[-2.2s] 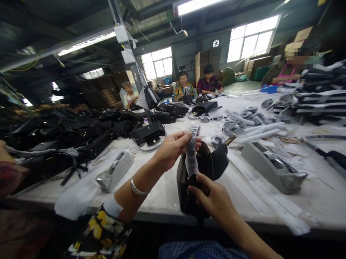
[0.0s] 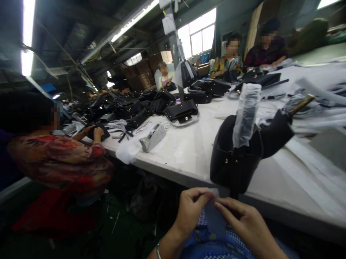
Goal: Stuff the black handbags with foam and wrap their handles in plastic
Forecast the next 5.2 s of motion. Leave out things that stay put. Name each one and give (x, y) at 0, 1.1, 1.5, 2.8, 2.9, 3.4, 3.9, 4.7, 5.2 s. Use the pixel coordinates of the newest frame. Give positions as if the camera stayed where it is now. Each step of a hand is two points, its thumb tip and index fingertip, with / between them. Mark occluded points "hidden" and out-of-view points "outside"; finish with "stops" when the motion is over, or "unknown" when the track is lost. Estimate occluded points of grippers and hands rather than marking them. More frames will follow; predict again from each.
black handbag with wrapped handle: (238, 157) (236, 152) (236, 153) (234, 148) (235, 148) (235, 149) (232, 152) (226, 151) (226, 153)
small clear plastic sleeve: (214, 213) (213, 212) (218, 212) (227, 183) (226, 183) (227, 173) (222, 190) (213, 165) (215, 169)
left hand: (212, 193)/(215, 192) (217, 208)/(212, 208) (219, 208)/(216, 208) (225, 173)/(225, 171) (227, 177)/(227, 177) (224, 182)/(230, 174) (214, 188)/(218, 182) (219, 172)/(212, 167) (221, 177)/(215, 176)
right hand: (218, 205)/(213, 201) (227, 187)/(230, 201) (225, 188)/(228, 199) (228, 170)/(228, 171) (228, 170)/(229, 173) (233, 168)/(230, 180) (227, 168)/(226, 177) (313, 164)/(304, 159) unknown

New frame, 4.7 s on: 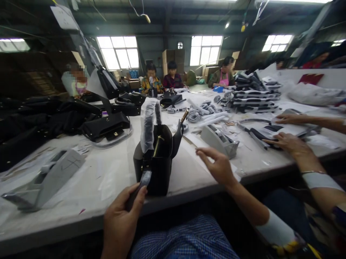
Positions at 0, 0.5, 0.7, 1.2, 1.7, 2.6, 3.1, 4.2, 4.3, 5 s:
small clear plastic sleeve: (142, 184) (146, 188) (145, 188) (142, 190) (141, 195) (144, 194) (145, 195) (171, 188) (190, 181) hidden
left hand: (147, 191)/(143, 186) (150, 195)/(148, 195) (149, 195)/(147, 194) (147, 197)/(145, 196) (146, 198)/(149, 194) (144, 198)/(150, 203) (146, 199)/(151, 204) (132, 196)/(141, 191) (124, 196)/(130, 187) (142, 190)/(138, 177)

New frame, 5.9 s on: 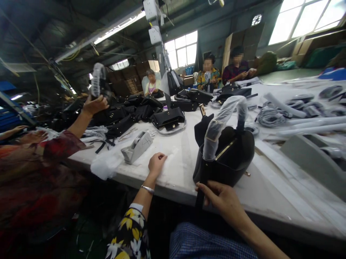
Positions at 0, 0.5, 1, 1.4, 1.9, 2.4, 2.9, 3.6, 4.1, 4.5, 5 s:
small clear plastic sleeve: (169, 155) (170, 167) (179, 213) (181, 215) (191, 206) (196, 185) (194, 180) (198, 183) (199, 182) (195, 182) (195, 182)
left hand: (166, 157)/(165, 158) (170, 167)/(170, 169) (185, 205)/(181, 209) (186, 208)/(184, 211) (191, 190)/(195, 193) (195, 173)/(196, 173) (196, 180)/(197, 177) (196, 200)/(207, 190) (204, 187)/(200, 183) (199, 189)/(193, 184) (198, 190)/(192, 184)
right hand: (199, 184)/(200, 195) (200, 186)/(204, 202) (200, 183)/(200, 195) (197, 182)/(193, 182) (201, 180)/(203, 197) (201, 173)/(198, 174) (201, 172)/(200, 178) (199, 174)/(200, 188) (201, 176)/(200, 188) (330, 158)/(323, 155) outside

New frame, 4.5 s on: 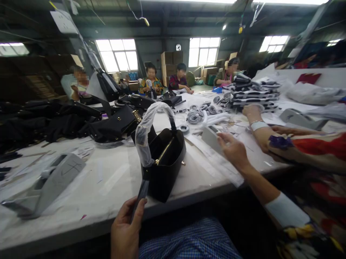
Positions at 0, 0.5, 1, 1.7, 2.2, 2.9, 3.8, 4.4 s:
black handbag with wrapped handle: (162, 162) (162, 162) (162, 162) (170, 155) (173, 152) (171, 153) (173, 155) (169, 156)
small clear plastic sleeve: (142, 194) (142, 194) (142, 195) (142, 198) (142, 200) (144, 201) (145, 204) (143, 202)
left hand: (145, 201)/(141, 198) (144, 202)/(140, 198) (144, 203)/(141, 200) (144, 203)/(143, 196) (143, 207)/(146, 201) (146, 209)/(152, 213) (146, 212)/(152, 216) (142, 211)/(150, 216)
right hand: (217, 139)/(215, 138) (236, 131)/(235, 135) unknown

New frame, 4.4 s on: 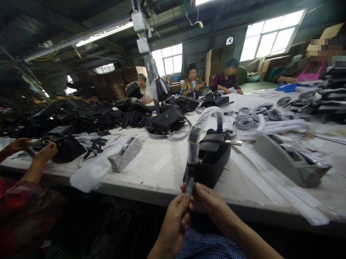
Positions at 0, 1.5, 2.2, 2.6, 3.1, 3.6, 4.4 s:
black handbag with wrapped handle: (208, 158) (234, 62) (243, 96) stops
black handbag with wrapped handle: (167, 119) hidden (175, 111) (176, 104) (219, 136) (201, 156) (196, 149)
small clear plastic sleeve: (189, 188) (227, 79) hidden hidden hidden hidden hidden
left hand: (189, 194)/(193, 203) (246, 41)/(237, 40) (186, 125)/(183, 125) (173, 65)/(174, 71) (207, 100)/(204, 104) (164, 141)/(166, 141) (163, 160)/(162, 159)

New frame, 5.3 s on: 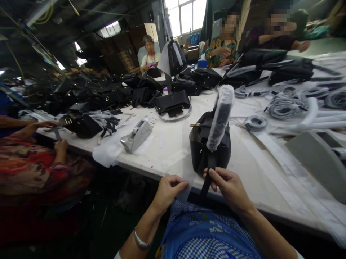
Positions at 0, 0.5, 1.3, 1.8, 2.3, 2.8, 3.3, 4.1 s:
small clear plastic sleeve: (185, 191) (189, 194) (194, 192) (200, 188) (203, 179) (203, 174) (206, 165) (202, 170)
left hand: (189, 183)/(186, 188) (190, 196)/(187, 198) (196, 176)/(202, 179) (202, 176)/(205, 176) (201, 166)/(202, 166) (202, 168)/(201, 164) (205, 176)/(211, 168) (204, 172)/(209, 178)
right hand: (208, 171)/(203, 172) (212, 163)/(207, 162) (208, 166)/(201, 167) (209, 167)/(206, 174) (204, 166)/(204, 168) (205, 161)/(205, 166) (209, 160)/(210, 172) (205, 162)/(204, 172)

